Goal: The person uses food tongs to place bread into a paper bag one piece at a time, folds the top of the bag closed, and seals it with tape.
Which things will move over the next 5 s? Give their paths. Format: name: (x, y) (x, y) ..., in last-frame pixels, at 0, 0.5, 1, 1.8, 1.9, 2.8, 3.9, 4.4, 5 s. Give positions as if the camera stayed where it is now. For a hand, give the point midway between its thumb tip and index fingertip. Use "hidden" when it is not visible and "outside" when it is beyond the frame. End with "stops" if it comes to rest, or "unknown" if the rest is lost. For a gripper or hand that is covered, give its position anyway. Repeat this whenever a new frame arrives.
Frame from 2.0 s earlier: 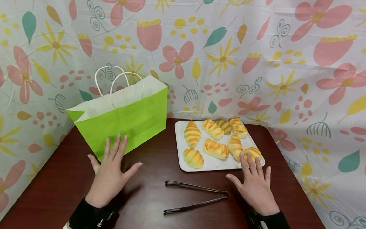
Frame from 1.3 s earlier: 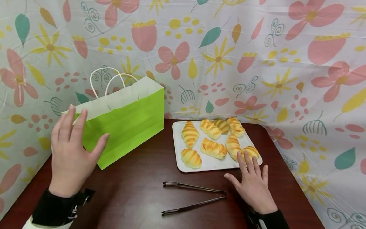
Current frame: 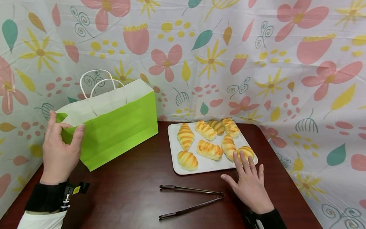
green paper bag: (112, 125) (115, 125) (123, 121) (126, 121) stops
metal food tongs: (191, 198) (191, 198) (191, 198) (191, 198) (191, 198) (190, 197) (211, 166) (213, 164) (210, 167)
left hand: (81, 129) (83, 128) (93, 120) (95, 117) (95, 117) (95, 117) (94, 111) stops

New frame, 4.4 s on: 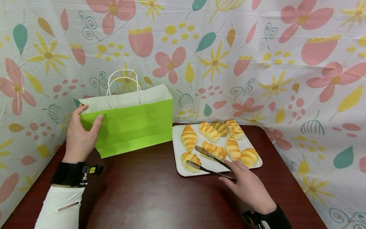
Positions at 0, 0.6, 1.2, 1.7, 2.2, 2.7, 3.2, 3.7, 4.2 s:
metal food tongs: (217, 166) (213, 169) (211, 171) (211, 170) (211, 170) (211, 170) (211, 168) stops
right hand: (228, 171) (224, 173) (222, 175) (222, 175) (221, 175) (221, 175) (222, 174) stops

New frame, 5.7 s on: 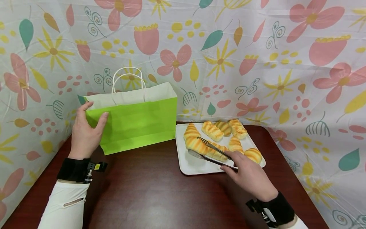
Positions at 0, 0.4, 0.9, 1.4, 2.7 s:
metal food tongs: (217, 155) (216, 151) (216, 144) (216, 138) (213, 110)
small oval striped bread roll: (197, 146) (197, 142) (195, 136) (193, 129) (187, 101)
right hand: (228, 161) (228, 157) (228, 149) (227, 143) (223, 114)

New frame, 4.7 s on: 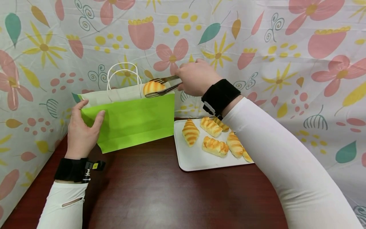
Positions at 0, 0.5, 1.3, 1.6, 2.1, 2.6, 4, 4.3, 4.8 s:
metal food tongs: (170, 84) (164, 86) (153, 91) (152, 94) (152, 97) (155, 99) (157, 101) (157, 101) (158, 94)
small oval striped bread roll: (154, 89) (151, 94) (150, 97) hidden hidden hidden hidden hidden hidden
right hand: (183, 85) (180, 83) (170, 88) (170, 89) (169, 93) (171, 96) (173, 98) (173, 97) (176, 89)

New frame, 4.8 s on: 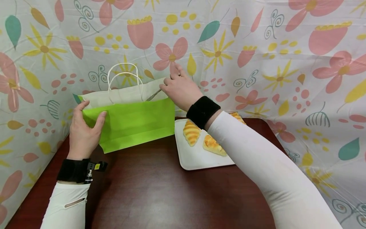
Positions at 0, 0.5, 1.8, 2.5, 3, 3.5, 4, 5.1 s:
metal food tongs: (158, 93) (165, 88) (199, 94) (216, 112) (227, 128) (233, 140) (237, 149) (235, 150)
right hand: (176, 88) (179, 83) (215, 98) (231, 118) (240, 133) (246, 145) (248, 154) (246, 156)

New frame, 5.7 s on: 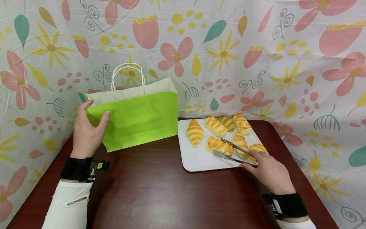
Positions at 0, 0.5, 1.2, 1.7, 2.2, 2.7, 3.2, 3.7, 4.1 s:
metal food tongs: (239, 153) (239, 153) (238, 153) (238, 152) (238, 151) (239, 147) (240, 140) (238, 132) (234, 124)
rectangular golden bread pastry: (220, 147) (219, 147) (218, 146) (218, 146) (218, 144) (219, 139) (218, 132) (216, 124) (213, 117)
right hand: (250, 159) (251, 159) (251, 159) (251, 158) (251, 157) (252, 153) (253, 146) (251, 139) (250, 132)

